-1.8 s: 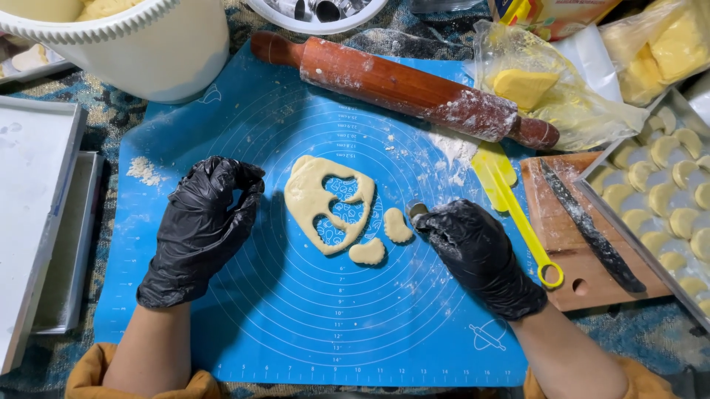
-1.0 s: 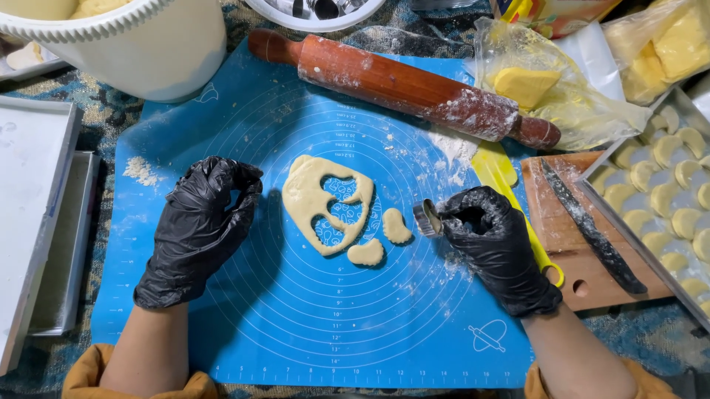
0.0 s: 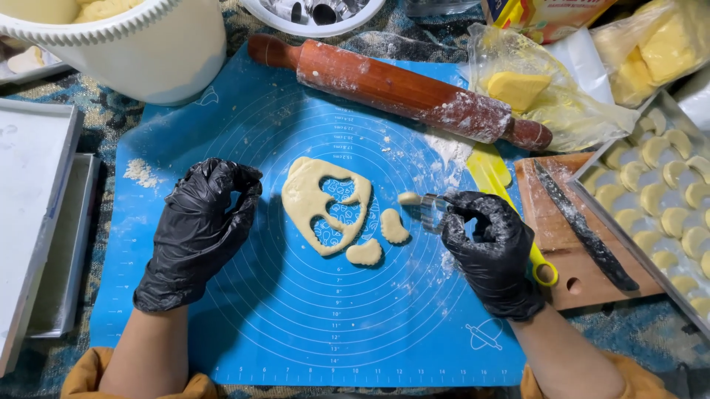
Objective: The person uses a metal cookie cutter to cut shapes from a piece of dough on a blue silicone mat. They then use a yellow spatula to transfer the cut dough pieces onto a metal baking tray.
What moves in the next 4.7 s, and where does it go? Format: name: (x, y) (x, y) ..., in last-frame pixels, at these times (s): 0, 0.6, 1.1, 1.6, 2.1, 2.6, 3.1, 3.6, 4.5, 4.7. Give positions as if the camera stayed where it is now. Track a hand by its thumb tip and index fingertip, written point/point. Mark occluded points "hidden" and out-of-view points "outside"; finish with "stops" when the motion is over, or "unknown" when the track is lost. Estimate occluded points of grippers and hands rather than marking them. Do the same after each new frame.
metal cookie cutter: (433, 212) (441, 205) (294, 218) (256, 213) (264, 211) hidden hidden hidden hidden hidden
crescent dough piece: (409, 199) (391, 181) stops
left hand: (272, 202)/(254, 176) (245, 192)/(248, 176) (236, 190)/(239, 181) (266, 209)/(267, 199) (283, 204)/(288, 196) (140, 136)/(148, 129) (153, 146)/(157, 137) (171, 160)/(176, 152) (153, 133)/(164, 120) (156, 129)/(169, 118)
right hand: (447, 205)/(454, 193) (458, 198)/(465, 186) (332, 191)/(318, 180) (291, 195)/(296, 180) (292, 191)/(288, 183) (219, 183)/(219, 113) (181, 214)/(199, 139) (184, 213)/(196, 138) (210, 226)/(188, 171) (218, 211)/(192, 165)

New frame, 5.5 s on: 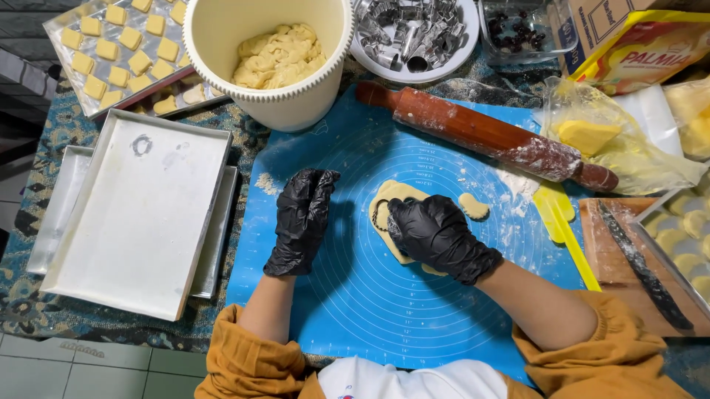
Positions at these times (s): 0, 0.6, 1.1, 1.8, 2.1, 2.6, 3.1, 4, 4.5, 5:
metal cookie cutter: (384, 215) (389, 208) (608, 222) (510, 214) (522, 212) (461, 189) stops
flat dough sheet with cut-out holes: (390, 219) (390, 219) (390, 219) (390, 219) (390, 219) (409, 226) (427, 238) (302, 58) (288, 72) (288, 72)
crescent dough piece: hidden (392, 209) (602, 216) (474, 221) stops
left hand: (329, 175)/(335, 169) (329, 182)/(337, 177) (331, 186)/(341, 180) (333, 190)/(343, 183) (337, 192)/(344, 184) (379, 222)/(373, 190) (420, 219)/(420, 196) (308, 50)/(299, 29) (312, 192)/(313, 184) (212, 206)/(203, 208)
right hand: (385, 219)/(400, 209) (393, 216)/(402, 217) (549, 222)/(550, 226) (517, 231)/(514, 231) (529, 229)/(534, 230) (476, 198)/(482, 174) (499, 238)/(499, 212) (530, 218)/(522, 201) (571, 258)/(585, 237) (574, 258)/(611, 251)

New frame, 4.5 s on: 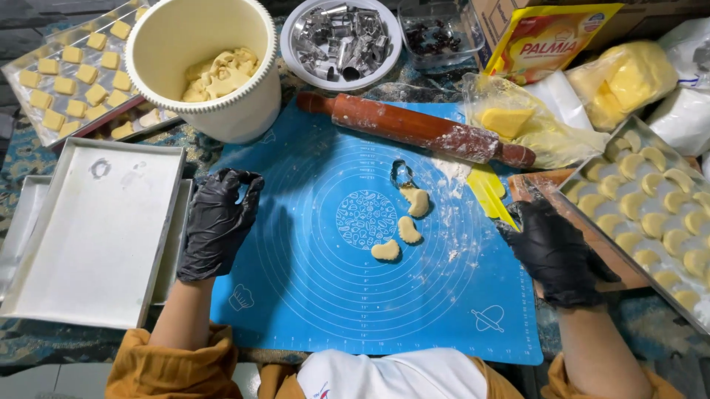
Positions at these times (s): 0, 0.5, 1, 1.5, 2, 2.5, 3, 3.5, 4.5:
yellow spatula: (494, 202) (510, 203) (518, 202) (512, 209) (503, 207) (491, 198) (541, 101) (515, 2) (466, 40)
metal baking tray with ring mark: (96, 229) (95, 232) (59, 217) (259, 85) (380, 86) (375, 94) stops
left hand: (255, 181)/(257, 175) (170, 209)/(161, 213) (123, 200)/(119, 216) (326, 155)/(333, 150) (409, 145)/(422, 142) (406, 152)/(412, 132) (305, 177)/(300, 164) (251, 180)/(251, 169) (264, 186)/(267, 178)
right hand: (509, 225)/(519, 205) (512, 225)/(543, 214) (533, 229)/(551, 204) (526, 232)/(539, 213) (513, 245)/(524, 217) (503, 235)/(509, 212) (552, 144)/(559, 107) (530, 38)/outside (479, 71)/(487, 43)

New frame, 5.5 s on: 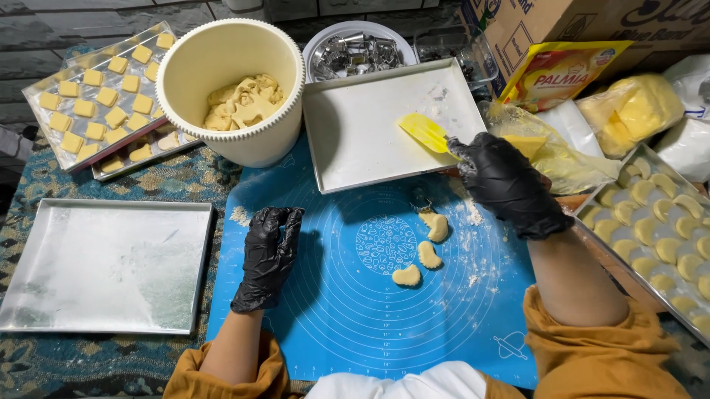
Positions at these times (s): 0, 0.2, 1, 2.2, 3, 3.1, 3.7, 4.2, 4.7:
yellow spatula: (433, 136) (464, 118) (477, 142) (545, 125) (520, 176) (523, 219) (489, 241) (508, 212) (525, 220)
left hand: (296, 214)/(292, 208) (299, 215)/(295, 208) (295, 222)/(301, 212) (296, 222)/(302, 211) (297, 224)/(302, 215) stops
right hand: (468, 166)/(471, 148) (484, 161)/(486, 139) (513, 162)/(510, 139) (579, 159)/(589, 137) (565, 200)/(566, 175) (576, 244)/(574, 217) (543, 255)/(520, 235) (551, 230)/(550, 216) (570, 242)/(578, 224)

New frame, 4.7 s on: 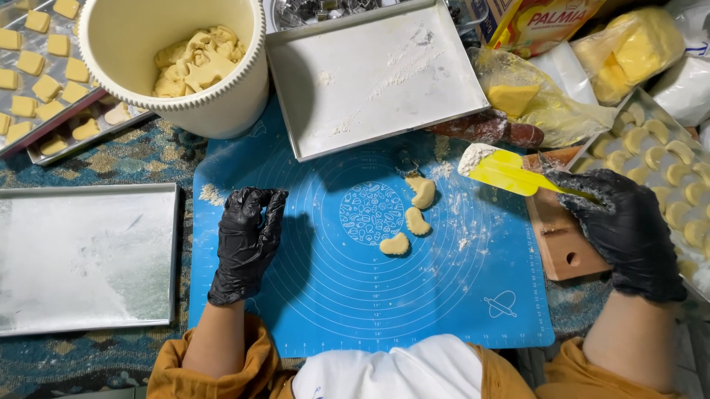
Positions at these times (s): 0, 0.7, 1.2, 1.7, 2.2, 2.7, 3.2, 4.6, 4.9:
yellow spatula: (517, 176) (535, 165) (479, 196) (462, 199) (500, 182) (480, 216) (480, 205) (340, 128) (338, 128)
crescent dough piece: (416, 222) (416, 222) (416, 222) (416, 222) (416, 222) (416, 222) (434, 206) (298, 138) (297, 136)
crescent dough piece: (424, 194) (424, 194) (424, 194) (413, 190) (399, 198) stops
right hand: (564, 196)/(572, 178) (568, 183)/(590, 170) (523, 213)/(514, 190) (502, 214)/(492, 191) (568, 190)/(557, 183) (521, 230)/(513, 206) (523, 220)/(511, 196) (395, 133)/(377, 117) (400, 136)/(381, 118)

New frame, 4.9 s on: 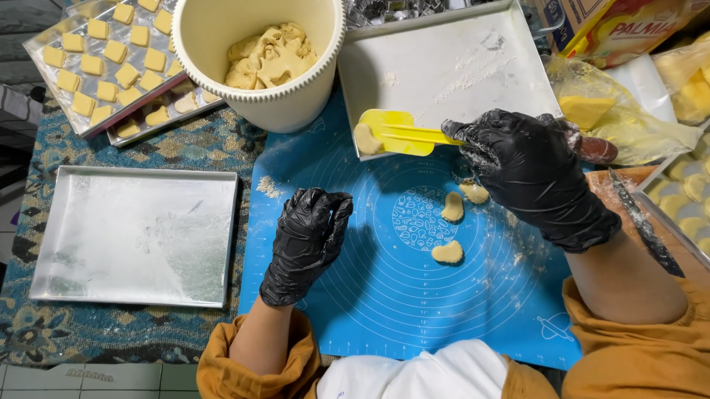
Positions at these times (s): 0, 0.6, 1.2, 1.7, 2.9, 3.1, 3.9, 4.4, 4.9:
yellow spatula: (410, 133) (426, 123) (445, 127) (434, 133) (489, 212) (494, 203) (441, 192) (422, 201) (436, 177)
crescent dough piece: (453, 207) (453, 207) (453, 207) (453, 207) (419, 185) (368, 176) (371, 180) (397, 195) (416, 191)
left hand: (343, 209)/(346, 196) (344, 210)/(347, 198) (345, 209)/(349, 195) (368, 202)/(356, 163) (344, 200)/(343, 177) (341, 198)/(342, 178) (364, 201)/(353, 171) (382, 216)/(382, 180) (387, 216)/(387, 183)
right hand: (473, 145)/(457, 126) (496, 137)/(474, 120) (509, 142)/(495, 122) (502, 138)/(491, 121) (555, 234)/(542, 214) (562, 226)/(544, 206) (485, 243)/(484, 196) (464, 249)/(462, 207) (489, 230)/(488, 195)

